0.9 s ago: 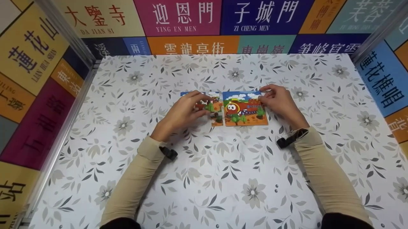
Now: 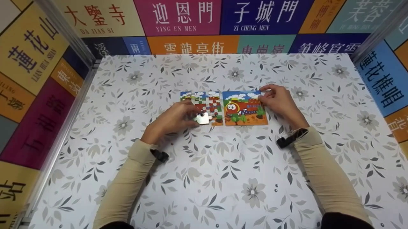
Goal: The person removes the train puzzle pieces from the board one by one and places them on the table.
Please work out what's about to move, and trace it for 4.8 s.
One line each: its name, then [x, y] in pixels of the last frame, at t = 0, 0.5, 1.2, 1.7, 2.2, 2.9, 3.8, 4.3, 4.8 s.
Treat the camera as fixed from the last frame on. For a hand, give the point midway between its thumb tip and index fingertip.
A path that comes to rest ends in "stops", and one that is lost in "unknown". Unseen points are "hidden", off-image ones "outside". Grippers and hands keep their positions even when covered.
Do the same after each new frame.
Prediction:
left hand: [204, 117] [204, 119] [208, 119] [226, 111] [238, 114] [237, 116] [238, 114] stops

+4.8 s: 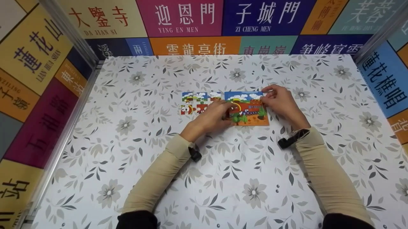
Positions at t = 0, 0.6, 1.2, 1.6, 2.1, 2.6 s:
green cactus corner puzzle piece: [233, 120] [232, 118] [223, 112] [207, 113] [196, 119] [188, 124]
left hand: [240, 112] [238, 112] [226, 106] [212, 108] [200, 114] [191, 120]

